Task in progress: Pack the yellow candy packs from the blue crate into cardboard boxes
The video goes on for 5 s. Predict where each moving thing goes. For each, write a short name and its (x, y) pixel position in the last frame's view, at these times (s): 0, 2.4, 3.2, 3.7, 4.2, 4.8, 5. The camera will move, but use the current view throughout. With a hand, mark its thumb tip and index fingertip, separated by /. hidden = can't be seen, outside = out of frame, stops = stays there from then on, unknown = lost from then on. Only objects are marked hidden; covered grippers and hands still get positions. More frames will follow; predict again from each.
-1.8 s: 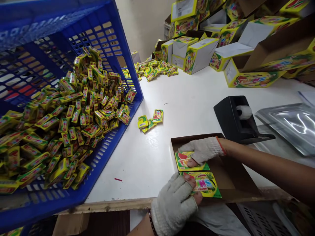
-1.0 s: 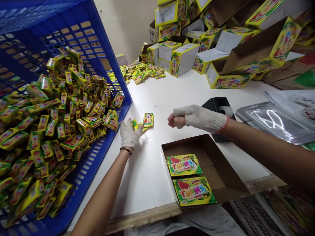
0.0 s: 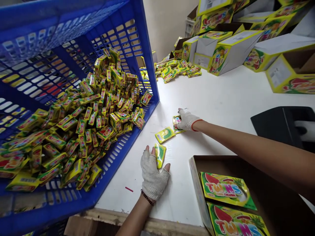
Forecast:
yellow candy pack: (178, 123) outside outside outside outside outside outside
yellow candy pack: (159, 155) (153, 154) stops
left hand: (165, 163)/(154, 148) (148, 219)/(212, 232) (157, 193)/outside (154, 223)/outside outside outside outside
right hand: (176, 125)/(178, 113) (201, 235)/(196, 232) outside/(188, 232) outside/(186, 235) outside outside outside

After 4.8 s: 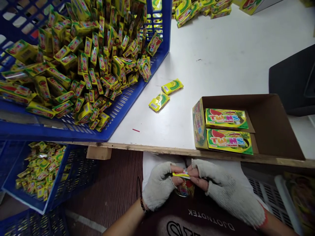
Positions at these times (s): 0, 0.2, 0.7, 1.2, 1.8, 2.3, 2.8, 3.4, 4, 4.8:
yellow candy pack: (183, 184) (185, 184) (178, 164) (185, 130) (171, 125) (165, 120) stops
yellow candy pack: (159, 102) (159, 102) (159, 102) (159, 102) (155, 127) (156, 132) (151, 141) (164, 150) (162, 138) (161, 151)
left hand: (183, 179)/(183, 173) (183, 176)/(183, 171) (177, 161)/(175, 150) (161, 107)/(154, 99) (146, 120)/(161, 124) (151, 144)/(143, 124) (130, 129)/(149, 119) (143, 132)/(163, 128) (143, 128)/(143, 119) (152, 138)/(169, 140)
right hand: (190, 172)/(193, 183) (193, 180)/(187, 180) (184, 153)/(182, 146) (180, 133)/(180, 128) (171, 122)/(164, 120) (166, 131)/(173, 115) (165, 140)/(168, 137) (164, 140)/(170, 141) (163, 146)/(158, 142) (163, 145)/(167, 156)

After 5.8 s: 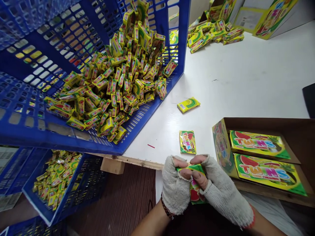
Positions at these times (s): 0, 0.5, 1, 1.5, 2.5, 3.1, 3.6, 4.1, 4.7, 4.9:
yellow candy pack: (188, 142) (188, 142) (188, 142) (191, 141) (179, 160) (173, 159) hidden hidden hidden hidden
yellow candy pack: (194, 184) (193, 182) (200, 187) (194, 172) (180, 167) (177, 167) hidden hidden hidden hidden
yellow candy pack: (188, 105) (188, 105) (188, 105) (188, 105) (192, 101) (172, 152) hidden hidden hidden hidden
yellow candy pack: (161, 89) (161, 89) (161, 89) (161, 89) (161, 89) (161, 85) (176, 141) hidden hidden hidden
yellow candy pack: hidden hidden hidden hidden hidden hidden hidden hidden (171, 132) (183, 141)
stack of yellow candy packs: hidden hidden hidden hidden hidden hidden hidden hidden (177, 154) (173, 145)
left hand: (185, 167)/(185, 167) (187, 163)/(185, 168) (183, 143)/(175, 136) (189, 137)/(179, 133) (191, 114)/(189, 100) (166, 94)/(165, 92) (172, 139)/(174, 136) (150, 100)/(149, 98) (155, 142)/(157, 132) (166, 153)/(167, 141)
right hand: (191, 167)/(189, 163) (190, 163)/(190, 171) (197, 177)/(194, 171) (195, 164)/(189, 160) (190, 167)/(178, 154) (183, 166)/(171, 152) unknown

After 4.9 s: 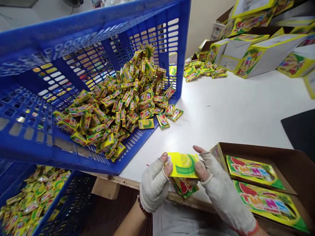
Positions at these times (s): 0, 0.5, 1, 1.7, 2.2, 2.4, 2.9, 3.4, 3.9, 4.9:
yellow candy pack: (183, 165) (175, 175) (184, 192) (189, 203) (185, 205) (188, 202) (187, 199) (192, 199) (190, 205) (193, 211)
left hand: (167, 177)/(168, 165) (157, 159)/(173, 150) (171, 158)/(199, 182) (180, 166)/(208, 197) (175, 167)/(196, 189) (174, 166)/(200, 186) (173, 162)/(196, 176) (176, 164)/(196, 176) (179, 167)/(198, 179) (183, 168)/(209, 183)
right hand: (195, 160)/(193, 150) (202, 186)/(196, 181) (207, 191)/(190, 184) (206, 206)/(192, 200) (205, 207)/(191, 197) (201, 203)/(187, 193) (206, 199)/(185, 188) (201, 199)/(189, 192) (207, 194)/(192, 190) (206, 202)/(200, 205)

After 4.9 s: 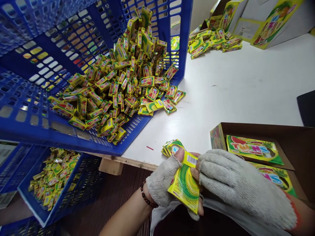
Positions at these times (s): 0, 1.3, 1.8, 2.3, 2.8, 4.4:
yellow candy pack: (187, 182) (189, 178) (192, 184) (189, 170) (182, 159) (187, 152)
left hand: (180, 146)/(205, 159) (180, 149)/(201, 158) (182, 151)/(208, 173) (186, 168)/(189, 155) (191, 165)/(180, 155) unknown
right hand: (200, 175)/(194, 178) (196, 179)/(194, 177) (210, 175)/(195, 161) (211, 168)/(205, 173) (210, 172)/(194, 167) (198, 151)/(180, 139)

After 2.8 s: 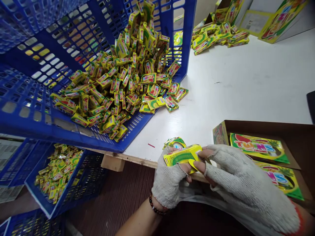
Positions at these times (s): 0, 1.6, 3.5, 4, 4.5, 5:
yellow candy pack: (183, 157) (188, 149) hidden hidden hidden hidden
stack of yellow candy packs: (175, 145) (175, 145) (178, 147) (175, 154) (174, 158) outside
right hand: (212, 169)/(196, 164) (200, 148)/(182, 137) (179, 160)/(195, 135) (174, 171)/(182, 134) (173, 171)/(173, 145) outside/(301, 109)

